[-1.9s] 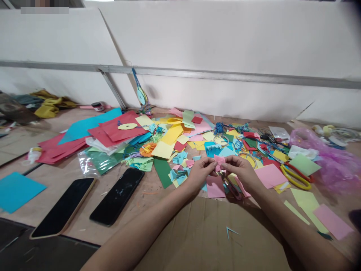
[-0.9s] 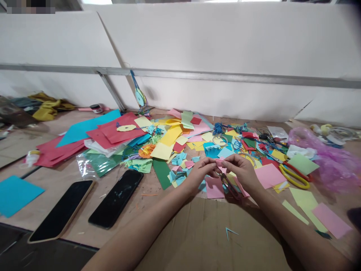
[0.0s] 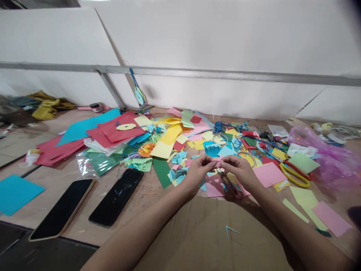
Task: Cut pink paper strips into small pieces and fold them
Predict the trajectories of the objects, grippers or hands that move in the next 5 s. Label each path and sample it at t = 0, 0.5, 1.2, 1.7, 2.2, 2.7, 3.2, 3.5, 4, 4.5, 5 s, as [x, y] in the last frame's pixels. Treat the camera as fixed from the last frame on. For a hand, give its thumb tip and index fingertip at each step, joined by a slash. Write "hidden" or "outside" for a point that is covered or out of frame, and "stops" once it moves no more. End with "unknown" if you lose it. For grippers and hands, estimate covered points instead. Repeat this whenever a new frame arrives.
small metal snips: [230, 186] [230, 186] [230, 186] [230, 186] [230, 186] [230, 186] [230, 186] [230, 186] [228, 178] [236, 163] [229, 162]
left hand: [219, 162]/[214, 164] [221, 163]/[215, 164] [220, 162]/[217, 171] [220, 162]/[218, 171] [220, 161]/[218, 167] [220, 162]/[219, 167] [222, 165]/[218, 164] [219, 162]/[215, 162] stops
right hand: [219, 163]/[220, 165] [218, 164]/[220, 166] [220, 163]/[222, 168] [220, 163]/[222, 166] [221, 161]/[221, 163] [220, 162]/[224, 167] [218, 163]/[222, 165] [222, 164]/[224, 167] [230, 177]/[228, 174] [234, 160]/[229, 160] [228, 159]/[221, 161]

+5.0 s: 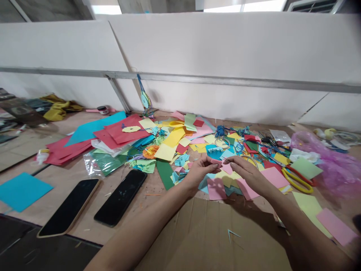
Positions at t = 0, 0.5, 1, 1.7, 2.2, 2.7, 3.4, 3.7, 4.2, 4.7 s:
small folded pink paper piece: [217, 163] [217, 164] [218, 164] [219, 166] [220, 167] [221, 169] [221, 170] [221, 169] [222, 167] [215, 163]
left hand: [220, 165]/[217, 164] [221, 165]/[218, 165] [221, 165]/[218, 165] [223, 167]/[217, 166] [223, 168]/[218, 167] [224, 169]/[218, 167] [225, 170]/[220, 169] [224, 169]/[220, 169] [227, 169]/[223, 170] [216, 166]/[215, 162]
right hand: [230, 162]/[224, 164] [228, 166]/[224, 167] [227, 166]/[223, 168] [227, 166]/[222, 169] [226, 167]/[221, 170] [225, 167]/[221, 171] [225, 167]/[222, 172] [228, 164]/[224, 168] [223, 169]/[227, 174] [224, 168]/[224, 167]

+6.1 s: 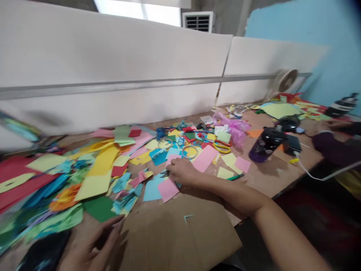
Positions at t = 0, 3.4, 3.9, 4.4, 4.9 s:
right hand: [172, 174]/[170, 171] [163, 172]/[160, 163] [150, 184]/[145, 177] [73, 254]/[63, 264] [66, 263]/outside

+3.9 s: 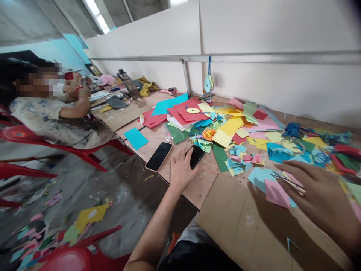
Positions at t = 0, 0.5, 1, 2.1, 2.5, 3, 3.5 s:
left hand: [196, 164]/[192, 148] [230, 236]/[238, 215] [217, 207]/[222, 200] [197, 163]/[195, 147] [201, 172]/[204, 166] [231, 251]/[240, 236] [227, 249]/[238, 234]
right hand: [282, 179]/[276, 167] [216, 171]/[208, 170] [206, 170]/[201, 171] [210, 170]/[205, 169] [209, 168]/[206, 166] [188, 184]/[183, 187] [216, 158]/[215, 160]

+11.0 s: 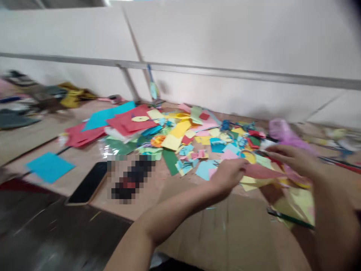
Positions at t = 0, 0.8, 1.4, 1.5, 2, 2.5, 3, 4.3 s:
small metal snips: [228, 167] [228, 167] [228, 167] [228, 167] [228, 167] [228, 167] [228, 167] [239, 165]
wide pink paper strip: [261, 172] [257, 149] [252, 139] [264, 154] [268, 172] [255, 156] [254, 153] [226, 136]
left hand: [245, 171]/[250, 170] [235, 144]/[228, 146] [214, 133]/[224, 143] [215, 133]/[228, 144] [253, 163]/[246, 163] [242, 154]/[236, 154] [240, 152]/[234, 151] [224, 137]/[218, 140]

